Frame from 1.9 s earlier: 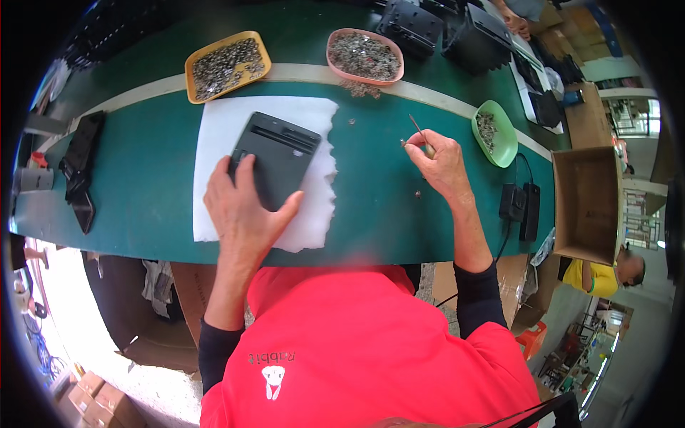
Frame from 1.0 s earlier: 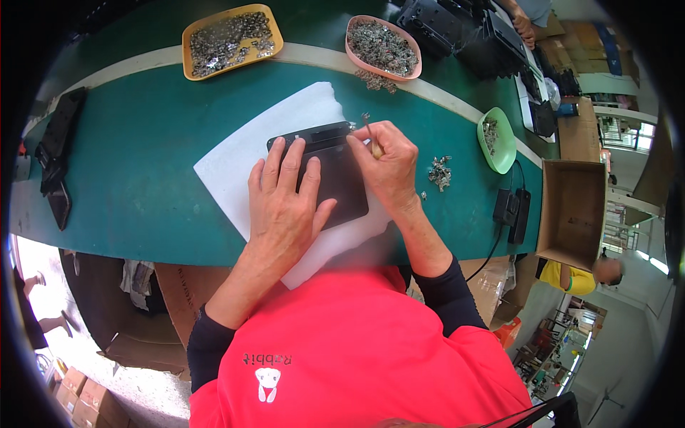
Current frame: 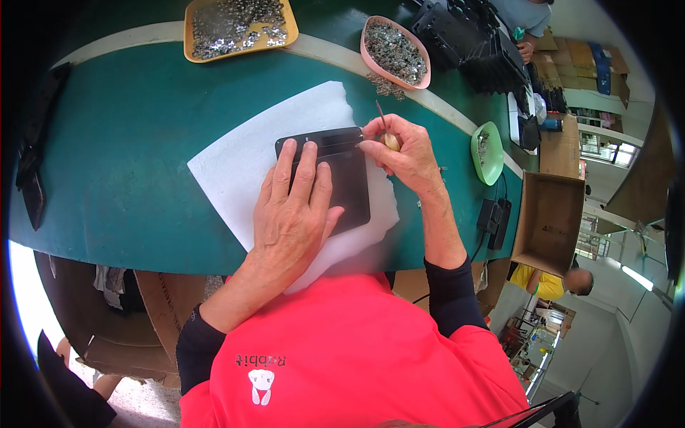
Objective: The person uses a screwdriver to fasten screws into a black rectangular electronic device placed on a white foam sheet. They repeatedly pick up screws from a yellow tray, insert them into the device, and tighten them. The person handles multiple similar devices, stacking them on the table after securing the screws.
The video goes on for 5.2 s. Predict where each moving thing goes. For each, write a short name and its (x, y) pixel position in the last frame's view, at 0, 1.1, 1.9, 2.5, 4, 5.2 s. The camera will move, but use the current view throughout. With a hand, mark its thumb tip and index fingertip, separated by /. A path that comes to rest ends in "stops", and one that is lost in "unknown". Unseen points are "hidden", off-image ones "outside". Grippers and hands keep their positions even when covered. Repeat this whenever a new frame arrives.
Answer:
black rectangular plastic device: (324, 182) (325, 183) (326, 184) (335, 176) (314, 190) (323, 206)
yellow-handled screwdriver: (389, 134) (382, 132) (382, 125) (396, 134) (358, 166) (350, 169)
white foam sheet: (295, 182) (295, 182) (295, 182) (295, 182) (294, 189) (299, 198)
left hand: (328, 211)/(323, 167) (329, 215)/(326, 167) (328, 216)/(328, 168) (346, 207)/(332, 166) (331, 197)/(331, 150) (325, 193)/(319, 159)
right hand: (363, 143)/(367, 138) (365, 135)/(369, 146) (366, 137)/(370, 145) (370, 133)/(378, 134) (357, 177)/(350, 148) (359, 187)/(347, 162)

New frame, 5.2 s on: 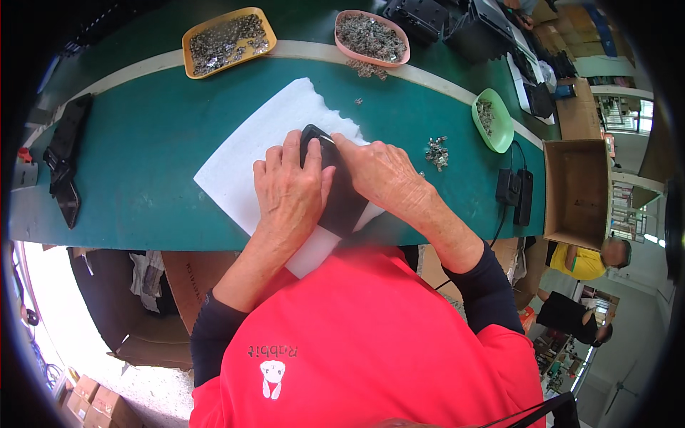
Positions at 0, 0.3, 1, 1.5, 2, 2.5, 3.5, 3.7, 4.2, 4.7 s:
black rectangular plastic device: (323, 184) (326, 182) (327, 180) (333, 180) (330, 181) (331, 179) (256, 137) (258, 128) (261, 134) (261, 134)
yellow-handled screwdriver: (345, 148) (344, 146) (345, 147) (339, 139) (336, 137) (334, 136) (356, 97) (379, 99) (354, 144) (339, 134)
left hand: (324, 172)/(313, 142) (325, 176)/(316, 143) (331, 180)/(319, 144) (329, 171)/(316, 140) (327, 174)/(309, 142) (324, 171)/(311, 141) (316, 153)/(319, 159) (321, 146)/(333, 141) (314, 153)/(323, 143) (296, 150)/(295, 139)
right hand: (355, 163)/(342, 142) (363, 159)/(343, 142) (353, 152)/(344, 143) (349, 146)/(350, 149) (351, 144)/(348, 150) (336, 139)/(339, 140) (357, 105)/(357, 102) (358, 102)/(359, 103) (323, 147)/(326, 154) (309, 136)/(305, 139)

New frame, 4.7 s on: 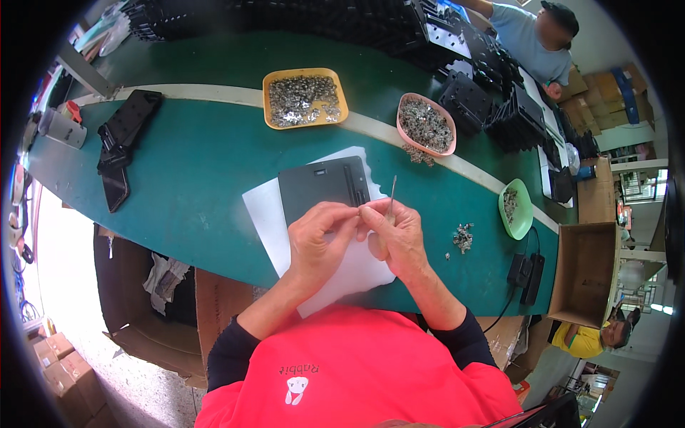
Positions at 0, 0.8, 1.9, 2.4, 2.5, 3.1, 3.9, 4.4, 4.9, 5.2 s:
yellow-handled screwdriver: (390, 214) (393, 183) (383, 196) (364, 198) (364, 199) (378, 178) (368, 175) (372, 180) stops
left hand: (352, 220)/(354, 211) (295, 119)/(296, 111) (298, 116)/(295, 113) (302, 120)/(295, 108) (303, 118)/(297, 109) (334, 159)/(334, 161) (333, 163)/(336, 159) (333, 168)/(332, 162) (338, 173)/(339, 171) (335, 175)/(339, 169)
right hand: (365, 211)/(361, 212) (373, 185)/(373, 186) (375, 193)/(372, 188) (381, 194)/(377, 191) (381, 194)/(377, 191) (365, 191)/(371, 186) (360, 192)/(359, 185) stops

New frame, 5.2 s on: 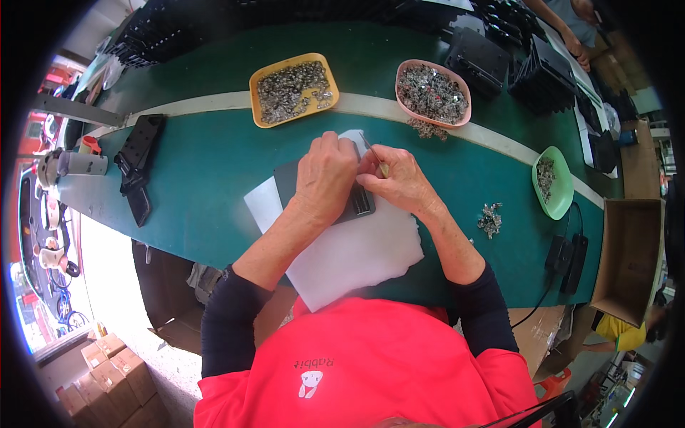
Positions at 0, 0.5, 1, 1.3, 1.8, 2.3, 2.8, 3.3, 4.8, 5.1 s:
black rectangular plastic device: (324, 186) (324, 186) (325, 188) (335, 206) (339, 208) (338, 209) (342, 206) stops
yellow-handled screwdriver: (382, 165) (381, 167) (370, 163) (360, 183) (350, 181) (349, 182) (352, 180) (348, 177) (374, 179) (389, 184)
left hand: (336, 163)/(339, 157) (339, 167)/(340, 152) (338, 166)/(337, 150) (331, 186)/(328, 165) (328, 189)/(323, 170) (328, 189)/(326, 170) (331, 185)/(318, 163) (334, 187)/(322, 166) (331, 165)/(322, 169) (331, 162)/(322, 165)
right hand: (362, 179)/(367, 171) (359, 180)/(367, 171) (379, 175)/(370, 157) (374, 197)/(364, 181) (356, 196)/(355, 192) (359, 195)/(354, 188) (361, 195)/(355, 183) (353, 201)/(354, 194) (393, 202)/(388, 192) (372, 188)/(373, 189)

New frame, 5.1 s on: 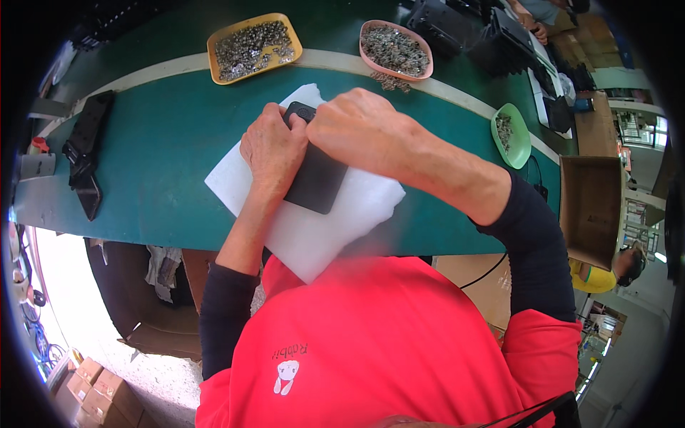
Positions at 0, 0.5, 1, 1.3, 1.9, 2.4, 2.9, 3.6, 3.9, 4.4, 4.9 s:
black rectangular plastic device: (307, 159) (298, 136) (293, 168) (294, 169) (293, 171) (294, 167) (295, 169) (294, 168) (295, 169) (296, 174) (292, 169)
yellow-handled screwdriver: (354, 134) (376, 141) (364, 172) (355, 189) (350, 192) (372, 142) (360, 175) (362, 103) (362, 95) (328, 91) (314, 107)
left hand: (293, 116)/(283, 121) (283, 95)/(277, 91) (323, 206)/(325, 196) (325, 196)/(324, 185) (323, 196)/(322, 192) (329, 190)/(318, 170) (330, 194)/(322, 172) (332, 192)/(327, 166) (338, 192)/(336, 153) (338, 195)/(335, 157) (332, 188)/(339, 163)
right hand: (341, 135)/(342, 136) (373, 142)/(365, 140) (369, 176)/(364, 171) (362, 192)/(361, 192) (360, 197)/(361, 195) (364, 144)/(358, 138) (344, 172)/(340, 156) (340, 118)/(346, 122) (339, 100)/(341, 104) (311, 112)/(327, 109) (313, 118)/(325, 117)

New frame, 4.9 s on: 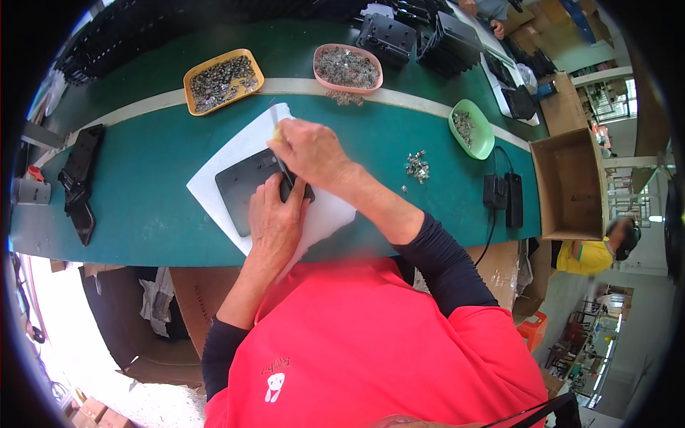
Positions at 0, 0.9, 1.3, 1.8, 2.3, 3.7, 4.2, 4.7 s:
black rectangular plastic device: (263, 188) (355, 87) (412, 41) (411, 49) (412, 50) hidden hidden hidden
yellow-handled screwdriver: (277, 131) (427, 87) (469, 32) hidden hidden (427, 151) (443, 173) (426, 151)
black rectangular plastic device: (81, 155) (81, 155) (81, 155) (81, 155) (81, 155) (88, 152) (94, 146) (104, 136)
left hand: (302, 203)/(305, 178) (319, 192)/(328, 164) (296, 190)/(297, 167) (296, 191)/(299, 174) (296, 195)/(299, 177) (85, 160)/(61, 153) unknown
right hand: (277, 140)/(288, 138) (399, 94)/(401, 97) (439, 34)/(443, 30) (412, 10)/(418, 21) (404, 14)/(414, 18) (413, 151)/(412, 149) (436, 171)/(437, 168) (419, 154)/(419, 149)

